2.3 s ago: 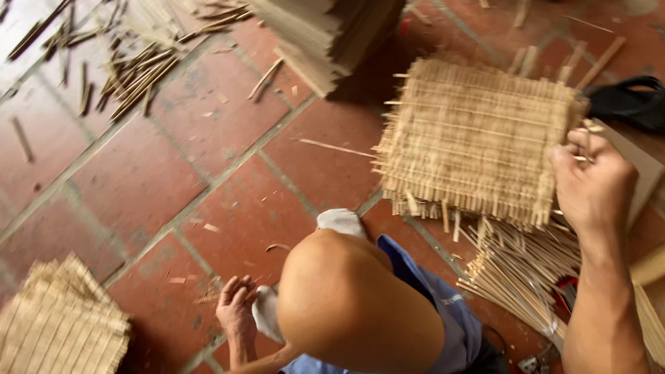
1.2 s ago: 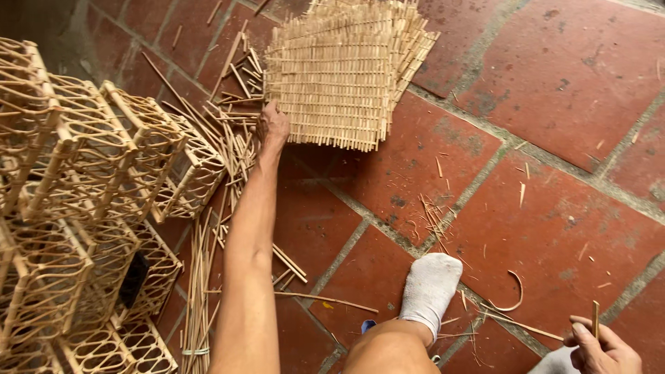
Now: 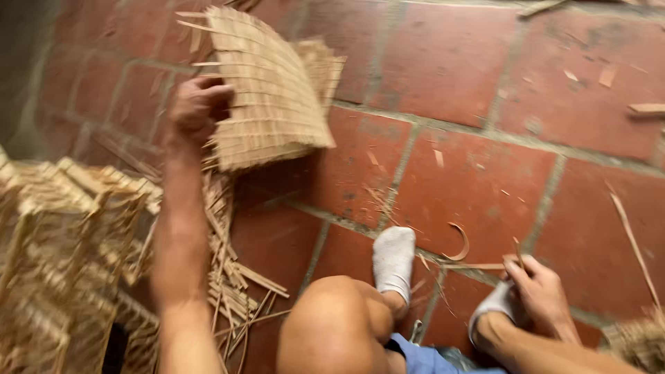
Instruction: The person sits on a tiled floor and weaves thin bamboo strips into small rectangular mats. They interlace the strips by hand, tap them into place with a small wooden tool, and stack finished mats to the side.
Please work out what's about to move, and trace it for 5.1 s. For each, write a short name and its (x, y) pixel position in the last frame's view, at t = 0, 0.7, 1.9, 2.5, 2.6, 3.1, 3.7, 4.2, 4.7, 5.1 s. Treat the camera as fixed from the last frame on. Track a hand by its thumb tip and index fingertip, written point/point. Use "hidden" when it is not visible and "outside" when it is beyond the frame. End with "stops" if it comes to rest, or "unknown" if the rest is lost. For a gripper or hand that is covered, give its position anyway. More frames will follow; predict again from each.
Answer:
woven bamboo mat with protruding strips: (265, 93) (473, 187) (462, 201) (463, 210) stops
small flat wooden tool: (519, 255) (594, 211) (581, 166) (583, 168) (590, 178) (565, 188) (574, 190) (572, 189) (578, 194) (578, 196)
left hand: (234, 83)/(231, 82) (391, 179)/(407, 173) (479, 230)/(484, 218) (511, 170)/(531, 162) (518, 163)/(531, 164) (531, 172)/(541, 172) (541, 180)/(548, 180) (546, 177)/(551, 176) (545, 178)/(553, 177) (551, 179)/(555, 177)
right hand: (509, 264)/(503, 262) (567, 211)/(554, 211) (564, 167)/(560, 174) (550, 173)/(554, 173) (553, 184)/(560, 177) (539, 199)/(541, 199) (538, 202)/(543, 193) (538, 207)/(544, 203) (543, 209)/(549, 204) (544, 206)/(548, 204)

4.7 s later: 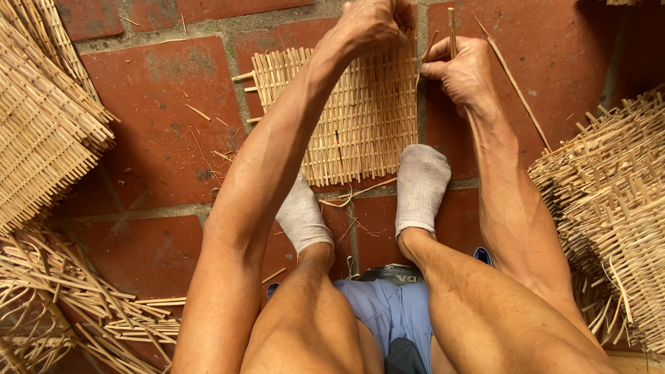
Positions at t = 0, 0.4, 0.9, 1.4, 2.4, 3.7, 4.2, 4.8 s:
small flat wooden tool: (452, 33) (452, 37) (445, 41) (445, 38) (451, 31) (455, 33) (391, 4) (390, 9)
left hand: (413, 33)/(421, 29) (419, 34)/(423, 29) (419, 32)/(422, 26) (412, 33)/(422, 32) (395, 23)/(414, 20) unknown
right hand: (424, 67)/(428, 59) (423, 64)/(426, 60) (418, 62)/(419, 57) (418, 58)/(418, 53) (419, 58)/(423, 51) (434, 37)/(430, 40) outside outside/(391, 4)

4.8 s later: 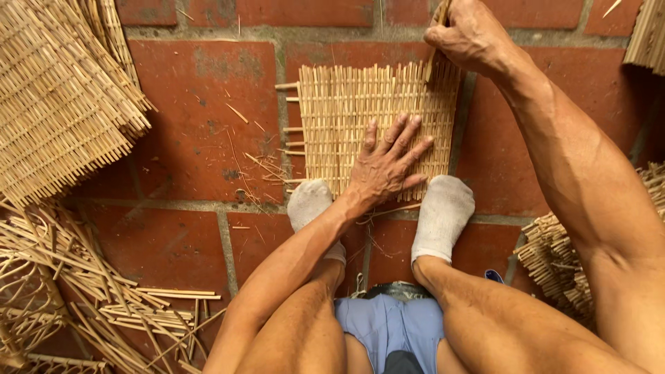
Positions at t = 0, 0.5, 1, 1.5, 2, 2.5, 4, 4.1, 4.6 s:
woven bamboo mat with protruding strips: (376, 130) (383, 128) stops
small flat wooden tool: (436, 36) (398, 28) (374, 39) (351, 30) (338, 35) (394, 59) (404, 33) (403, 38) (404, 31)
left hand: (427, 181)/(432, 135) (414, 172)/(407, 122) (414, 170)/(408, 120) (412, 166)/(401, 118) (408, 166)/(399, 116) (407, 162)/(396, 111) (403, 152)/(393, 105) (403, 154)/(393, 107) (407, 154)/(400, 109)
right hand: (427, 14)/(438, 32) (388, 11)/(396, 35) (363, 2)/(373, 26) (335, 17)/(352, 40) (321, 23)/(336, 32) (404, 74)/(406, 89) (400, 3)/(408, 31) (400, 2)/(408, 29) (397, 9)/(404, 33)

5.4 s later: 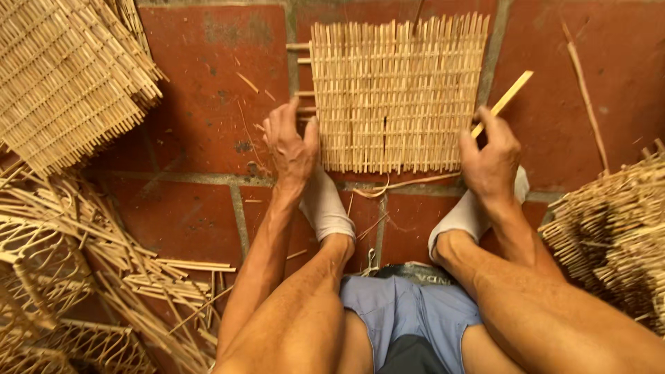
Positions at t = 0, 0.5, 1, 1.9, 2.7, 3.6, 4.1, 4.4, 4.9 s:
woven bamboo mat with protruding strips: (396, 96) (414, 88) (416, 85) (389, 48) (385, 50) (397, 50) (401, 52) (406, 56) (409, 57)
small flat wooden tool: (503, 102) (456, 120) (431, 127) (503, 97) (440, 138) (424, 142) (425, 133) (426, 139) (408, 140)
left hand: (315, 113)/(297, 91) (395, 109)/(410, 81) (416, 111)/(424, 73) (425, 136)/(417, 66) (433, 145)/(443, 74) (413, 94)/(419, 49) (417, 93)/(431, 61) (413, 87)/(426, 45) (419, 88)/(432, 46)
right hand: (467, 130)/(480, 110) (424, 143)/(440, 148) (419, 153)/(425, 159) (501, 119)/(511, 100) (442, 152)/(450, 164) (428, 150)/(436, 159) (428, 149)/(437, 156) (428, 158)/(435, 160) (409, 156)/(416, 157)

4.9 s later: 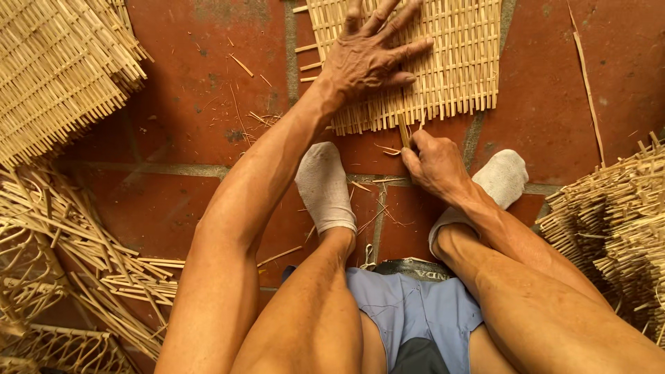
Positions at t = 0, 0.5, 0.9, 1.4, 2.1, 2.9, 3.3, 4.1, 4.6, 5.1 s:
woven bamboo mat with protruding strips: (407, 47) (413, 44) (417, 49) (417, 45) (416, 47) (407, 43) (405, 44) (394, 40) (388, 40) (402, 45)
small flat wooden tool: (404, 133) (404, 136) (383, 139) (373, 142) (383, 150) (411, 141) (407, 134) (432, 126) (454, 121) (512, 104)
left hand: (417, 80)/(430, 36) (422, 76)/(440, 33) (401, 89)/(416, 30) (403, 89)/(419, 30) (402, 77)/(419, 32) (399, 76)/(418, 31) (408, 82)/(422, 33) (433, 76)/(452, 37) (453, 79)/(473, 40) (384, 31)/(392, 2)
right hand: (404, 149)/(412, 151) (406, 152)/(416, 151) (387, 154)/(395, 156) (379, 157)/(389, 159) (384, 156)/(390, 156) (409, 155)/(414, 153) (407, 142)/(411, 144) (434, 143)/(442, 145) (457, 134)/(462, 142) (504, 112)/(510, 111)

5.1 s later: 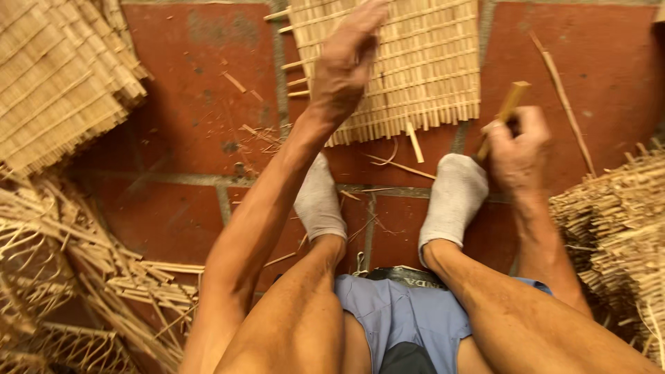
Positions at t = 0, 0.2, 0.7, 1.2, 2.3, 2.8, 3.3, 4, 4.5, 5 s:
woven bamboo mat with protruding strips: (389, 57) (389, 57) (399, 61) (419, 27) outside hidden hidden hidden hidden hidden
woven bamboo mat: (52, 88) (52, 88) (52, 88) (52, 88) (52, 88) (31, 66) (67, 61) outside (369, 27) (369, 27)
small flat wooden tool: (504, 114) (544, 72) (530, 18) (518, 30) outside (485, 100) (476, 125) (454, 99) (489, 180) hidden
left hand: (373, 46)/(381, 19) (291, 104)/(292, 93) (323, 125)/(321, 114) (299, 117)/(292, 99) (289, 100)/(278, 75) (2, 115)/outside (20, 106)/(9, 97) outside (268, 117)/(271, 89) (285, 220)/(280, 209)
right hand: (496, 122)/(502, 122) (528, 93)/(529, 87) (503, 44)/(500, 43) (487, 49)/(505, 22) outside (468, 99)/(467, 93) (461, 128)/(459, 120) (445, 98)/(433, 95) (471, 187)/(466, 178) (418, 160)/(417, 151)

